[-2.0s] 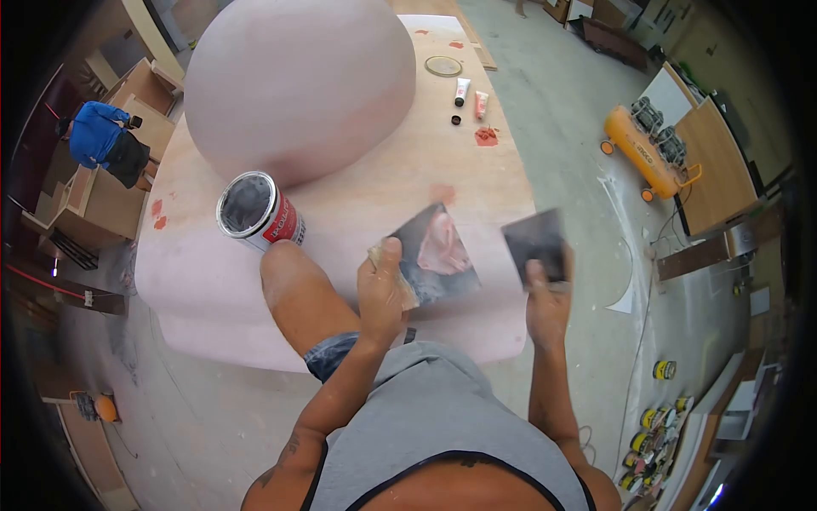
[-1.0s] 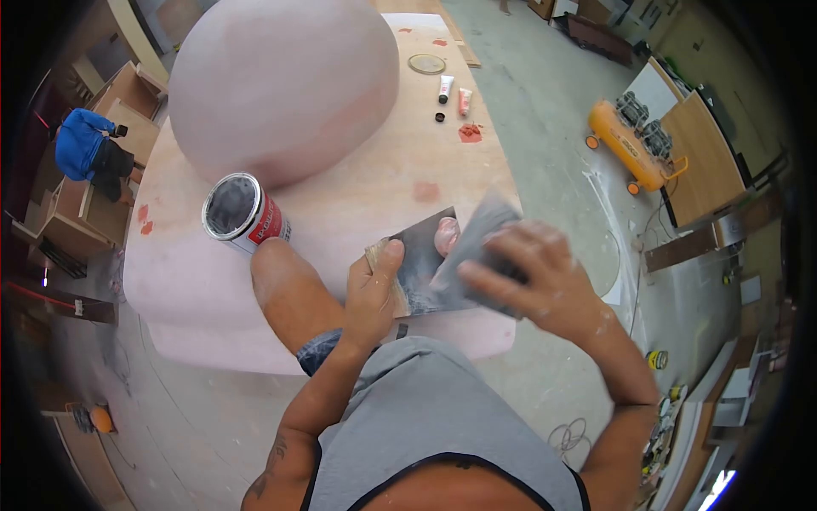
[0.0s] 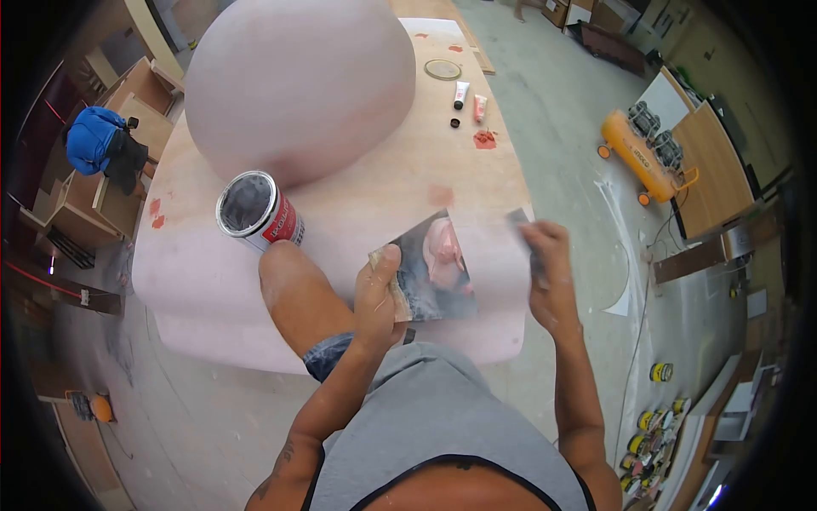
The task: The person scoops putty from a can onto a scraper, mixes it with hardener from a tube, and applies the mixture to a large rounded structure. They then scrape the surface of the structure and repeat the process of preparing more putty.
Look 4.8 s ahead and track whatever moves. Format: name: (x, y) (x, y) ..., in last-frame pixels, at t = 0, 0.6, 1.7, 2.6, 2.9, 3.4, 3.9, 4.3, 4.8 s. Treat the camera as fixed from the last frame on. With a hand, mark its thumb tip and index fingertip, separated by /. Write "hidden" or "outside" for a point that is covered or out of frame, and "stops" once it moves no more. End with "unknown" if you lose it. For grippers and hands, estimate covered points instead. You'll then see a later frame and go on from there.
wide metal scraper with wooden grip: (428, 271) (425, 271) (427, 277) (488, 293) (455, 275) (473, 312) (454, 270) (449, 244) (332, 213)
dark metal scraper: (527, 245) (558, 234) (485, 274) (542, 251) (512, 328) (511, 288) (510, 264) (481, 261) (405, 127)
left hand: (390, 242)/(420, 237) (398, 264)/(409, 259) (411, 259)/(421, 263) (479, 297)/(481, 278) (420, 254)/(450, 252) (435, 281)/(457, 274) (434, 276)/(438, 261) (438, 275)/(456, 250) (316, 210)/(316, 221)
right hand: (522, 264)/(508, 233) (558, 245)/(560, 224) (507, 304)/(484, 292) (558, 248)/(554, 232) (504, 336)/(519, 331) (493, 269)/(505, 242) (524, 261)/(513, 258) (491, 259)/(475, 252) (406, 137)/(405, 124)

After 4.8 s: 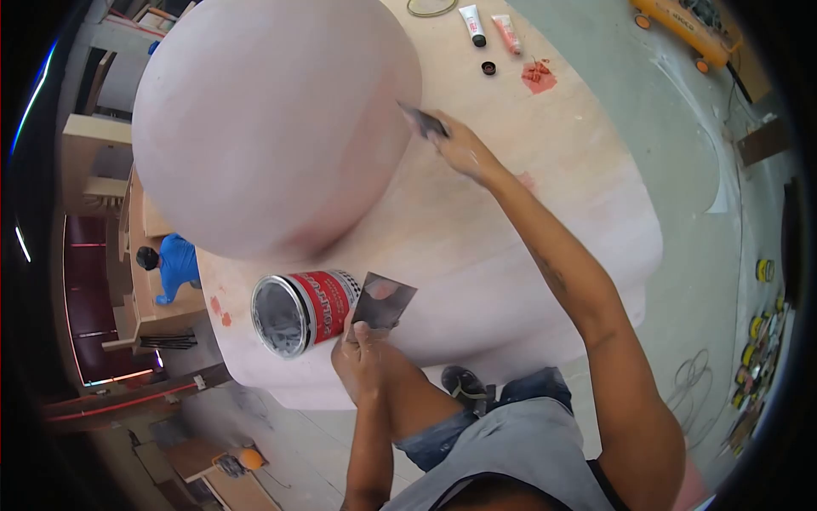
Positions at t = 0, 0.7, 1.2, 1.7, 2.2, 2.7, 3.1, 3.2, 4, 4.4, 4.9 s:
wide metal scraper with wooden grip: (380, 304) (352, 288) (337, 300) (360, 279) (367, 258) (341, 260) (327, 262) (331, 260) (407, 247) (367, 241) (349, 236)
dark metal scraper: (423, 120) (396, 103) (372, 163) (388, 264) (409, 72) (375, 136) (354, 178) (354, 210) (442, 235) (436, 113) (407, 98)
left hand: (357, 321)/(367, 316) (323, 306)/(320, 279) (303, 318)/(303, 286) (334, 267)/(351, 256) (326, 256)/(351, 242) (300, 265)/(324, 244) (292, 269)/(309, 249) (301, 266)/(315, 248) (402, 273)/(401, 256) (358, 254)/(363, 231) (341, 261)/(340, 232)
right hand: (431, 136)/(420, 115) (402, 122)/(395, 92) (370, 188)/(374, 149) (401, 276)/(366, 248) (420, 90)/(401, 58) (381, 166)/(371, 121) (364, 205)/(351, 164) (381, 223)/(358, 184) (451, 236)/(438, 226) (438, 131)/(432, 117) (416, 116)/(410, 93)

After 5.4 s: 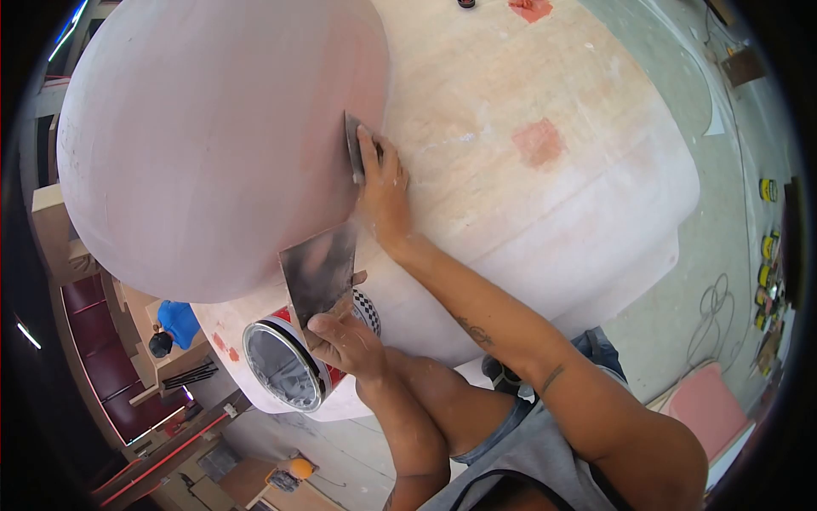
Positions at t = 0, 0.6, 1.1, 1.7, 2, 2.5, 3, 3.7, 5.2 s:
wide metal scraper with wooden grip: (319, 277) (356, 270) (353, 272) (354, 277) (342, 272) (352, 256) (397, 235) (333, 258) (363, 284)
dark metal scraper: (359, 147) (387, 259) (369, 32) (355, 147) (385, 193) (481, 194) (458, 84) (372, 73) (396, 40)
left hand: (310, 322)/(292, 283) (316, 275)/(339, 253) (309, 274)/(329, 248) (306, 285)/(329, 257) (302, 280)/(317, 255) (334, 300)/(335, 251) (405, 261)/(394, 224) (308, 299)/(295, 266) (304, 288)/(333, 256)
right hand: (359, 174)/(362, 131) (399, 279)/(364, 248) (388, 49)/(368, 18) (362, 176)/(355, 126) (396, 233)/(364, 191) (479, 216)/(462, 189) (468, 111)/(444, 74) (387, 99)/(374, 59) (418, 63)/(384, 22)

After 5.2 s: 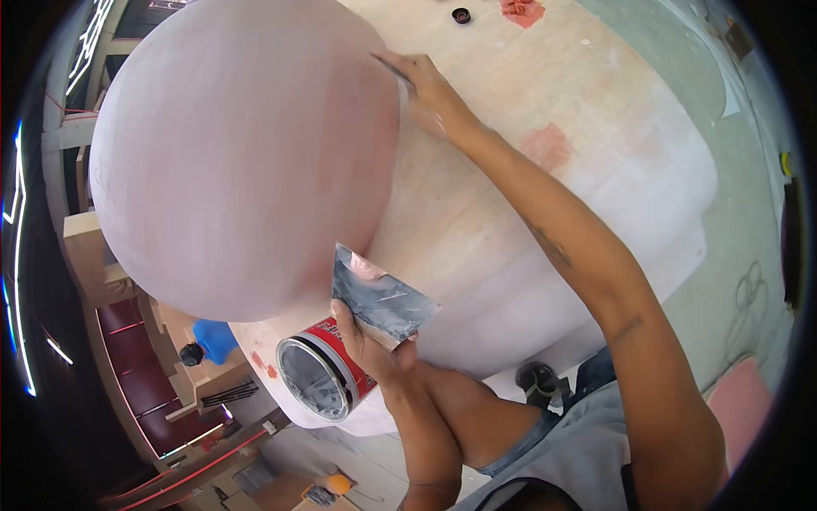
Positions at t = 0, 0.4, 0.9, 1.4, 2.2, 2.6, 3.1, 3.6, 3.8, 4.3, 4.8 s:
wide metal scraper with wooden grip: (379, 299) (365, 301) (350, 311) (378, 306) (376, 282) (374, 271) (372, 290) (372, 294) (366, 296) (352, 293) (357, 287)
dark metal scraper: (393, 69) (360, 89) (346, 186) (395, 285) (470, 130) (382, 64) (381, 69) (383, 124) (380, 153) (381, 218) (391, 69)
left hand: (326, 304)/(351, 275) (324, 304)/(337, 281) (314, 316)/(329, 298) (337, 301)/(355, 276) (377, 306)/(363, 270) (373, 310)/(360, 273) (360, 329)/(343, 293) (360, 341)/(339, 308) (359, 342)/(346, 311) (347, 333)/(341, 302) (339, 326)/(316, 299)
right hand: (417, 88)/(379, 53) (381, 111)/(350, 73) (361, 212)/(334, 170) (410, 301)/(369, 280) (471, 149)/(454, 133) (400, 77)/(385, 60) (404, 90)/(384, 62) (400, 146)/(384, 107) (399, 177)/(385, 135) (398, 237)/(377, 200) (408, 84)/(390, 60)

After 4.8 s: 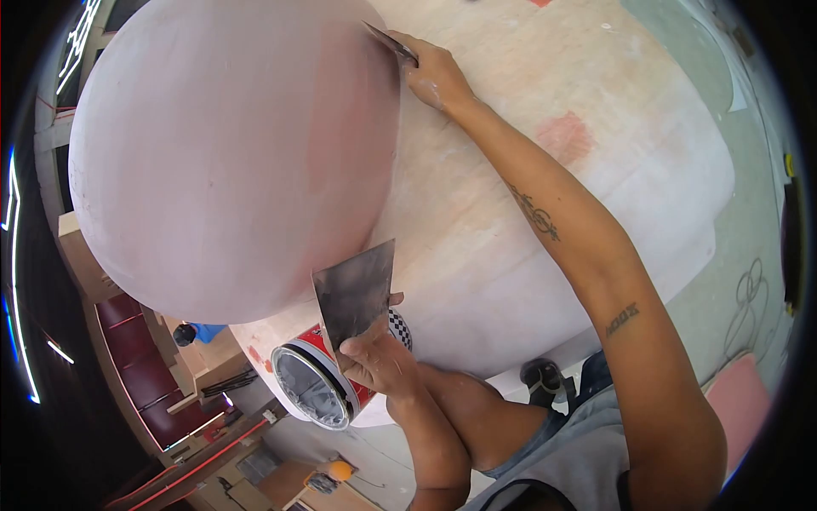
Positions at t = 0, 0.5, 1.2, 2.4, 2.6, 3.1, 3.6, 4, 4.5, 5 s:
wide metal scraper with wooden grip: (355, 296) (357, 301) (339, 304) (391, 328) (387, 297) (365, 295) (366, 299) (361, 300) (354, 300) (348, 299)
dark metal scraper: (391, 43) (384, 87) (368, 210) (542, 182) (427, 64) (389, 57) (385, 120) (371, 190) (397, 51) (390, 76)
left hand: (337, 344)/(309, 310) (345, 356)/(299, 317) (314, 356)/(303, 312) (400, 343)/(391, 307) (374, 333)/(363, 289) (355, 337)/(344, 294) (352, 346)/(345, 293) (344, 347)/(335, 293) (334, 347)/(327, 297) (329, 344)/(320, 297)
right hand: (411, 59)/(390, 33) (403, 108)/(385, 68) (398, 238)/(375, 189) (555, 196)/(523, 176) (441, 88)/(432, 79) (414, 79)/(390, 53) (407, 145)/(389, 102) (385, 223)/(381, 171) (414, 64)/(402, 39) (406, 91)/(388, 63)

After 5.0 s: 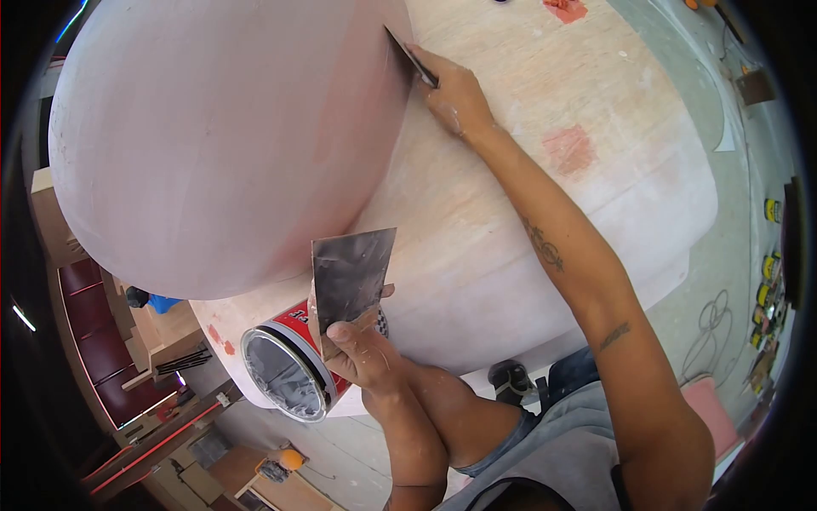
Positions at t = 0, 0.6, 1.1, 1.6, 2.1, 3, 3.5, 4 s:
wide metal scraper with wooden grip: (351, 281) (349, 287) (337, 297) (423, 314) (397, 291) (392, 293) (370, 299) (396, 322)
dark metal scraper: (411, 57) (387, 138) (385, 225) (433, 208) (412, 24) (387, 131) (386, 218) (451, 165)
left hand: (330, 330)/(316, 276) (324, 333)/(305, 289) (292, 322)/(306, 287) (355, 306)/(379, 258) (337, 300)/(369, 262) (331, 298)/(358, 259) (317, 314)/(336, 277) (320, 329)/(352, 282)
right hand: (424, 75)/(412, 44) (394, 172)/(397, 119) (393, 241)/(387, 189) (461, 224)/(425, 192) (430, 44)/(413, 13) (390, 164)/(398, 109) (395, 249)/(374, 199) (475, 184)/(429, 143)

